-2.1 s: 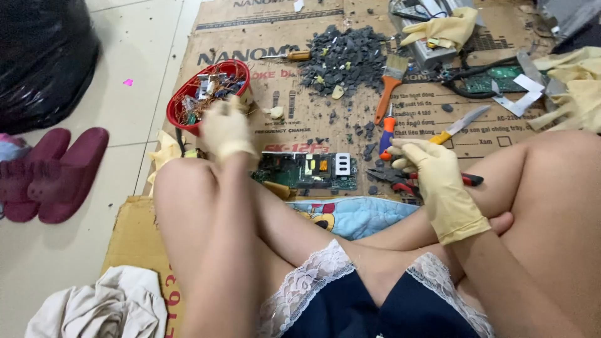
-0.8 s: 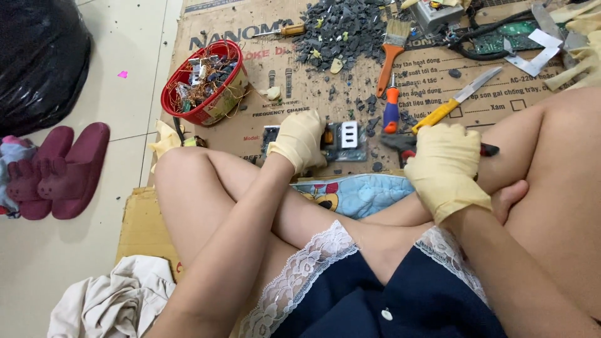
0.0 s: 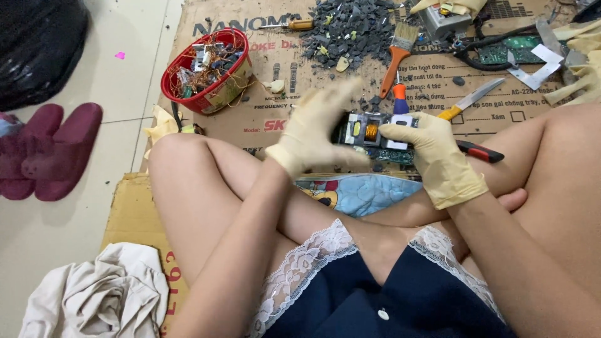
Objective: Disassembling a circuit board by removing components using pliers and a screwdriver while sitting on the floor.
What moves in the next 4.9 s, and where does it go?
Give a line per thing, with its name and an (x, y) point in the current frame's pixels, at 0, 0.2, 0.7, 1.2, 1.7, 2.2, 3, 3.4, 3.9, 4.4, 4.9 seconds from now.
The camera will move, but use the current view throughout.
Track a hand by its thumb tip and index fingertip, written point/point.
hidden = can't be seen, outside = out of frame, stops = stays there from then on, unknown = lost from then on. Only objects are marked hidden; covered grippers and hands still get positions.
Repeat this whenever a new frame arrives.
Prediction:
green circuit board with transformer: (368, 135) (352, 139) (340, 143) (336, 143) (329, 145) (332, 145) (339, 147) (342, 147) (340, 143) (341, 141) (340, 136)
left hand: (364, 159)/(362, 84) (302, 86)/(292, 74) (292, 91)/(299, 113) (298, 92)/(300, 118) (295, 88)/(298, 108) (310, 92)/(298, 105) (316, 105)/(292, 127) (316, 116)/(293, 130) (253, 84)/(281, 84) (263, 89)/(268, 85) (296, 85)/(306, 93)
right hand: (376, 131)/(389, 120) (389, 129)/(395, 121) (393, 131)/(403, 123) (392, 137)/(405, 126) (391, 139)/(406, 130) (390, 139)/(404, 123) (380, 120)/(390, 124) (381, 117)/(388, 126) (386, 114)/(392, 121) (389, 115)/(392, 121) (392, 110)/(397, 115)

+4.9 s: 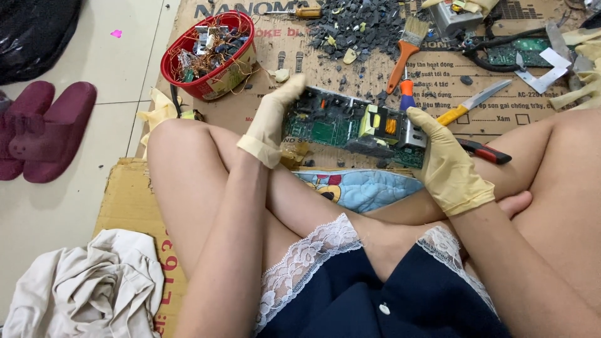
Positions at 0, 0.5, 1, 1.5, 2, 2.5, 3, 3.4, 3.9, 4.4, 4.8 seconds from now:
green circuit board with transformer: (357, 126) (359, 127) (362, 125) (365, 121) (363, 118) (364, 122) (366, 122) (366, 120) (367, 127) (356, 140) (372, 125)
left hand: (305, 72)/(313, 82) (305, 78)/(300, 89) (308, 107)/(310, 100) (308, 93)/(310, 91) (290, 67)/(287, 73) (310, 102)/(313, 98) (309, 91)/(308, 103) (306, 93)/(307, 102) (298, 92)/(300, 91) (288, 110)/(286, 109) (291, 91)/(290, 97)
right hand: (404, 103)/(406, 109) (408, 103)/(415, 109) (413, 105)/(418, 109) (417, 101)/(421, 108) (426, 103)/(424, 109) (417, 104)/(417, 109) (419, 105)/(422, 110) (415, 106)/(419, 108) (404, 111)/(415, 109) (383, 133)/(392, 128) (417, 115)/(422, 111)

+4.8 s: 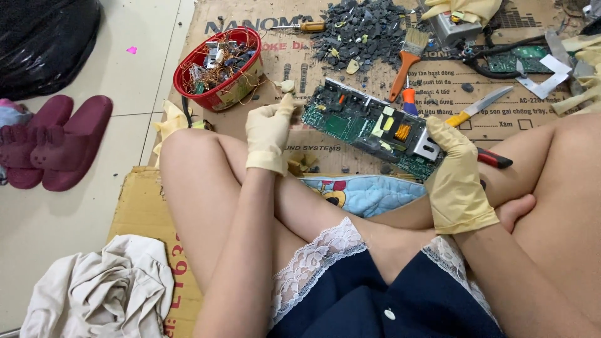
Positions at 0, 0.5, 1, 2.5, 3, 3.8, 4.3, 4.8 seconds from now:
green circuit board with transformer: (372, 129) (370, 134) (368, 128) (373, 125) (389, 135) (392, 133) (398, 126) (400, 126)
left hand: (294, 98)/(293, 104) (294, 115)/(302, 120) (301, 115)/(294, 111) (302, 113)/(295, 120) (318, 119)/(312, 123) (316, 130)/(299, 120) (316, 121)/(300, 123) (318, 112)/(324, 101)
right hand: (415, 118)/(421, 114) (426, 126)/(418, 121) (427, 115)/(429, 114) (424, 107)/(428, 101) (432, 111)/(439, 108) (445, 110)/(435, 109) (445, 95)/(439, 109) (462, 105)/(449, 107)

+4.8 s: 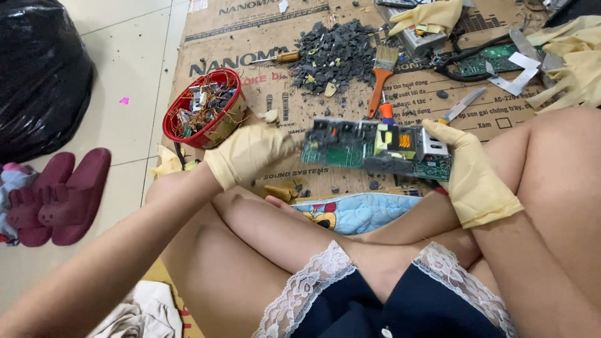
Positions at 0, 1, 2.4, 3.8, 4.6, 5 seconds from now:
green circuit board with transformer: (376, 148) (333, 167) (354, 196) stops
blue and orange screwdriver: (387, 113) (387, 113) (347, 151) (345, 152) (342, 152) (343, 141)
left hand: (293, 146)/(297, 134) (333, 153)/(338, 148) (368, 188)/(365, 180) (374, 192)/(374, 183) (370, 194)/(370, 184) (366, 192)/(365, 183)
right hand: (431, 123)/(421, 126) (357, 157)/(367, 161) (330, 150)/(348, 154) (330, 145)/(347, 150) (322, 140)/(339, 137) (334, 131)/(345, 133)

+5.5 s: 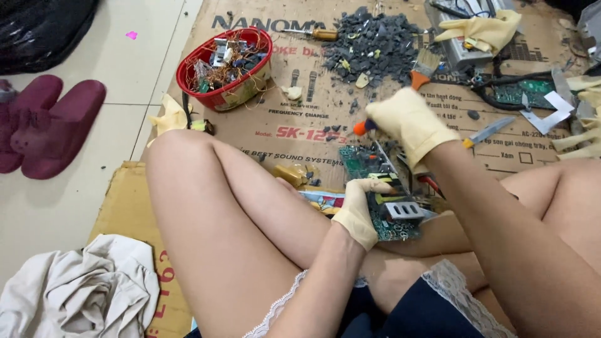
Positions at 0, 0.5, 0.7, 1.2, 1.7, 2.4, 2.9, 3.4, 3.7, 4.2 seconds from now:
green circuit board with transformer: (379, 191) (382, 190) (381, 191) (381, 191) (377, 192) (391, 162) (407, 162) (417, 186) (411, 188) (412, 190)
blue and orange screwdriver: (372, 130) (378, 124) (374, 137) (376, 145) (373, 145) (455, 124) (450, 129) (456, 150) (448, 150) (440, 151)
left hand: (393, 190)/(394, 180) (398, 188)/(400, 181) (395, 190)/(394, 181) (394, 189)/(393, 180) (394, 190)/(392, 180) (388, 192)/(402, 179) (404, 183)/(419, 179) (367, 108)/(375, 110) (369, 112)/(370, 110) (358, 111)/(357, 120)
right hand: (373, 117)/(379, 117) (381, 107)/(393, 104) (361, 121)/(377, 122) (379, 131)/(389, 131) (359, 148)/(376, 145) (442, 122)/(436, 120) (425, 136)/(426, 144) (431, 167)/(422, 159) (423, 168)/(413, 159) (417, 168)/(420, 167)

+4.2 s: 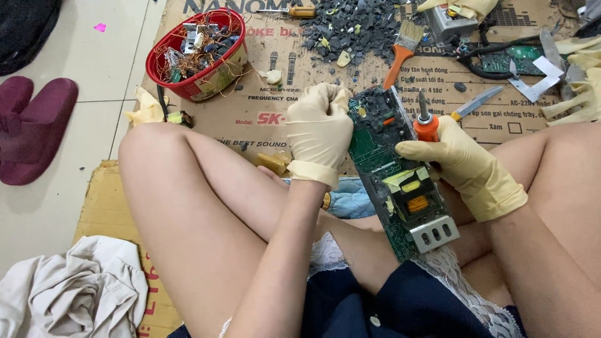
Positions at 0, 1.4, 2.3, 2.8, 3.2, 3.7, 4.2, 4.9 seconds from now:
green circuit board with transformer: (398, 172) (348, 94) (322, 118) (318, 122) (314, 129) (320, 125) (316, 122) (313, 133)
blue and orange screwdriver: (426, 130) (389, 120) (387, 135) (383, 130) (375, 131) (359, 156) (373, 148) (372, 137)
left hand: (339, 92)/(338, 102) (322, 135)/(322, 101) (348, 105)/(320, 113) (327, 148)/(318, 121) (320, 155)/(310, 125) (322, 144)/(313, 124) (322, 141)/(313, 121) (313, 144)/(313, 127)
right hand: (403, 149)/(407, 148) (378, 114)/(377, 129) (381, 139)/(387, 140) (379, 119)/(380, 137) (369, 124)/(372, 141) (357, 155)/(354, 161) (372, 147)/(370, 159) (366, 123)/(367, 141)

